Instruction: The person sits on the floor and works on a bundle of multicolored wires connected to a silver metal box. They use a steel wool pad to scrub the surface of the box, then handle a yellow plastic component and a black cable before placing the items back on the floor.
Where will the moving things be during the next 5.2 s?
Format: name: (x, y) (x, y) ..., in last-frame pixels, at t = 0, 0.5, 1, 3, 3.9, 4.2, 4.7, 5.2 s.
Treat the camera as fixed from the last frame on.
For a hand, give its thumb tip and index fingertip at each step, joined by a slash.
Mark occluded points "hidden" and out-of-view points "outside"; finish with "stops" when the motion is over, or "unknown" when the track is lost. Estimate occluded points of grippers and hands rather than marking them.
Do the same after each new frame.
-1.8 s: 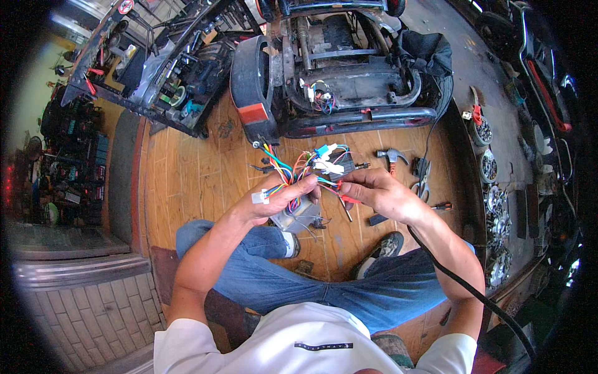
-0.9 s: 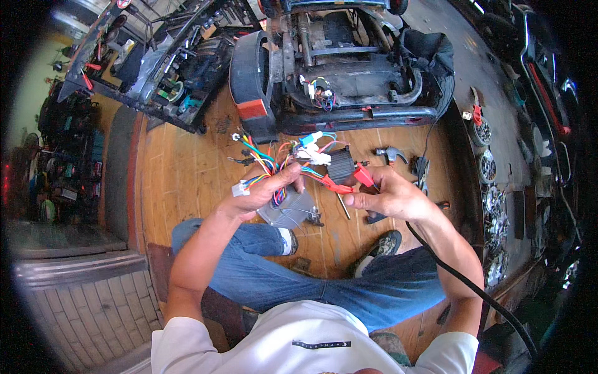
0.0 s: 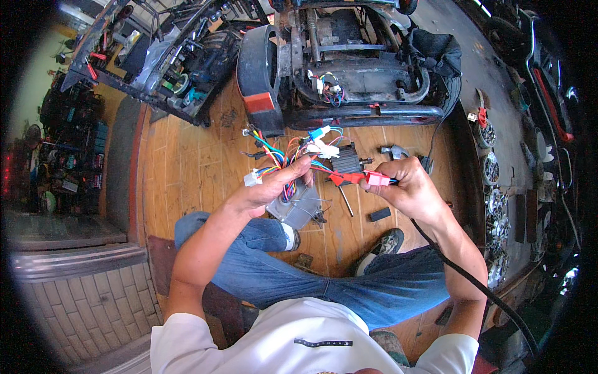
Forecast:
silver controller box with multicolored wires: (296, 204) (289, 196) (310, 200) (310, 220) (276, 189) (268, 156) (262, 138) (266, 143)
small red connector plug: (377, 179) (401, 136) (360, 204) stops
scooter wiring harness with white connectors: (329, 88) (329, 88) (329, 88) (329, 88) (329, 88) (329, 88) (344, 82) (345, 85)
left hand: (304, 156)/(309, 178) (268, 135)/(274, 154) (315, 145)/(318, 168) (341, 192)/(336, 201) (236, 164)/(247, 182) (230, 143)/(243, 161) (227, 131)/(239, 153) (224, 136)/(235, 151)
right hand: (369, 187)/(372, 186) (392, 143)/(389, 149) (342, 217)/(343, 182) unknown

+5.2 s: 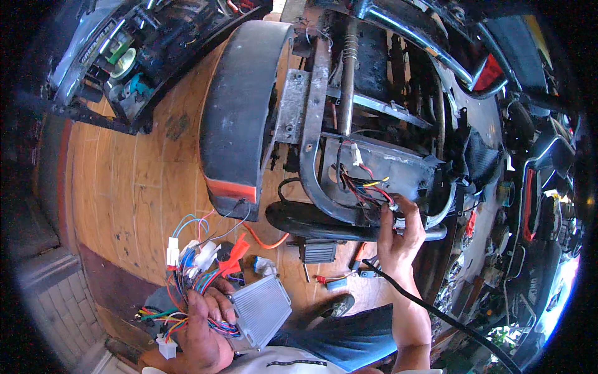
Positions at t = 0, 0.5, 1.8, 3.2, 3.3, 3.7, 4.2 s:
silver controller box with multicolored wires: (256, 310) (274, 315) (273, 315) (275, 316) (274, 317) (275, 317) (268, 320)
left hand: (186, 293)/(203, 304) (198, 296)/(215, 295) (200, 297)/(224, 321) (201, 302)/(214, 288) (198, 299)/(218, 314) (198, 301)/(217, 317) (205, 305)/(227, 326)
right hand: (389, 211)/(396, 200) (393, 201)/(400, 192) (398, 191)/(402, 182) (383, 229)/(392, 184) (381, 233)/(392, 182) (376, 239)/(391, 179) (386, 208)/(395, 185)

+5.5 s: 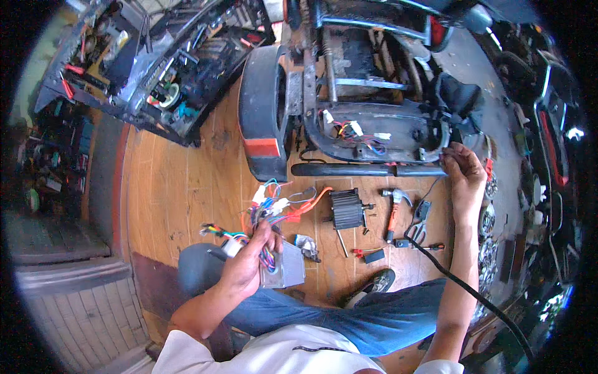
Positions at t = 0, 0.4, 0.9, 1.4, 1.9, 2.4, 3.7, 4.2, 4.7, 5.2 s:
silver controller box with multicolored wires: (280, 264) (316, 282) (329, 279) (352, 253) (357, 244) (362, 261) (336, 241) (334, 237) (334, 247) (332, 243)
left hand: (260, 222)/(269, 243) (329, 238)/(321, 258) (360, 256)/(355, 262) (337, 186)/(340, 198) (346, 189)/(348, 197) (370, 223)/(372, 214) (330, 201)/(333, 206) (325, 198)/(329, 202) (325, 198)/(329, 199) (321, 193)/(325, 195)
right hand: (450, 158)/(452, 145) (482, 198)/(473, 203) (373, 281)/(381, 223) (361, 284)/(367, 243) (348, 266)/(368, 216) (358, 256)/(366, 222) (427, 161)/(432, 151) (425, 160)/(430, 144) (426, 161)/(429, 148) (422, 157)/(428, 149)

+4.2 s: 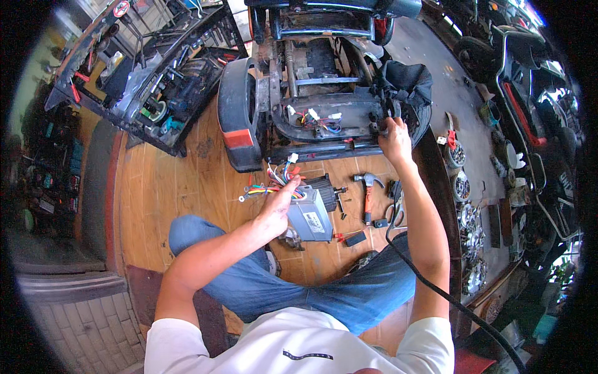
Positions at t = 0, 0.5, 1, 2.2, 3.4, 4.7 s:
left hand: (296, 178)/(300, 183) (294, 175)/(298, 177) (290, 171)/(294, 173) (288, 170)/(293, 172) (289, 174)/(292, 177) (304, 180)/(310, 183)

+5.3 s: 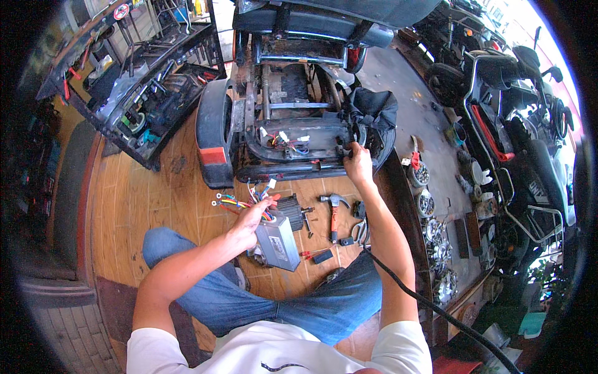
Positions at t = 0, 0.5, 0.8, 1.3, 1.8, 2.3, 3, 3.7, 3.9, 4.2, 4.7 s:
silver controller box with multicolored wires: (276, 240) (276, 240) (278, 239) (276, 240) (279, 242) (259, 267) (257, 259) (253, 256) (252, 255) (252, 255) (256, 259)
left hand: (270, 198)/(273, 206) (269, 198)/(275, 205) (271, 198)/(277, 202) (270, 198)/(273, 204) (271, 203)/(278, 203) (243, 244)/(257, 250) (255, 244)/(263, 251) (250, 239)/(261, 248) (249, 239)/(261, 247) (248, 238)/(260, 248) (252, 249)/(265, 256)
right hand: (348, 159)/(350, 149) (345, 158)/(350, 147) (347, 156)/(351, 151) (345, 158)/(349, 156) (347, 159)/(353, 153) (369, 160)/(370, 156) (384, 157)/(383, 153) (388, 157)/(387, 151) (389, 157)/(387, 151) (384, 157)/(384, 152) (383, 153)/(379, 146)

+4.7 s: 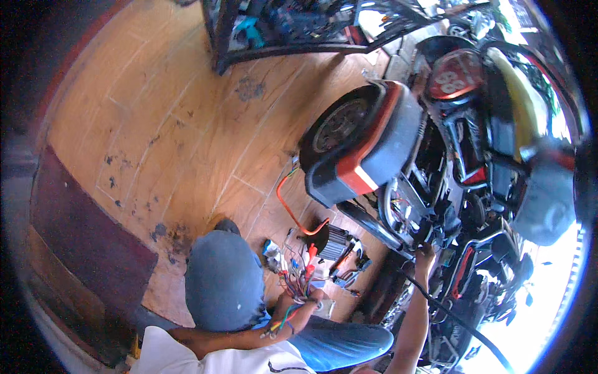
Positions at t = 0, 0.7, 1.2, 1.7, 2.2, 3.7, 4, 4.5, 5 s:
silver controller box with multicolored wires: (310, 297) (329, 303) (322, 284) (326, 282) (316, 273) stops
left hand: (317, 290)/(316, 295) (359, 273)/(353, 280) (353, 259)/(354, 251) (351, 242)/(349, 243) (340, 238)/(338, 236) (339, 241)/(339, 239) (339, 240)/(335, 243) (341, 244)/(338, 241) (342, 247)/(341, 241)
right hand: (419, 250)/(421, 243) (411, 242)/(414, 235) (415, 253)/(422, 245) (414, 278)/(422, 272) (442, 285)/(433, 281) (434, 279)/(431, 279) stops

